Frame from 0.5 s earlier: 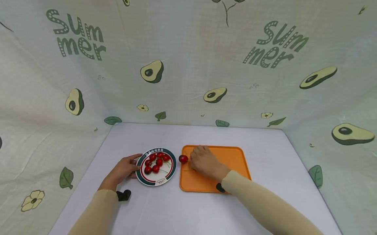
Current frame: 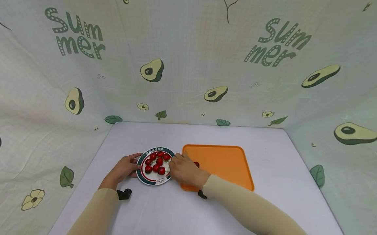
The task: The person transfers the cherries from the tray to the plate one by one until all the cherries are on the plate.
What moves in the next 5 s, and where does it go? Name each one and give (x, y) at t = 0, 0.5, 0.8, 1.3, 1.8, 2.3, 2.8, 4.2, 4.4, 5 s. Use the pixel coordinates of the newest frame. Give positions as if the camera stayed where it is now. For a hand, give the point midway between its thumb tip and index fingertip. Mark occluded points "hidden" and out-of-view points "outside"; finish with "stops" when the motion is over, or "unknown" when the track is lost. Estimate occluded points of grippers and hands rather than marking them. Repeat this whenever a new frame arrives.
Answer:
red cherry with stem: (161, 170) (156, 176) (155, 176) stops
right hand: (173, 171) (169, 176) (166, 177) (162, 177) (164, 176) (185, 173) (193, 175) (209, 175) (209, 174) (209, 171)

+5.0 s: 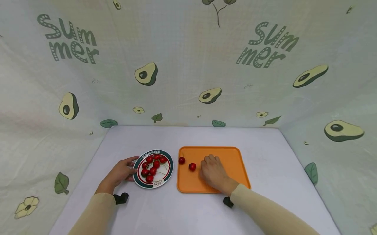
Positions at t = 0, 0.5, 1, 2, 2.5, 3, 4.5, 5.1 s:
red cherry with stem: (192, 166) (192, 162) (179, 162) (160, 170) stops
right hand: (206, 172) (204, 167) (191, 166) (170, 170) (169, 169) (184, 156) (191, 158) (189, 160)

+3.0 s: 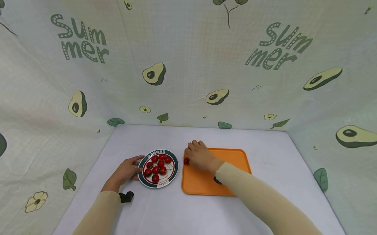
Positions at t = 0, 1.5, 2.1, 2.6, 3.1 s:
red cherry with stem: (187, 161) (187, 160) (187, 156) (184, 155) (179, 157)

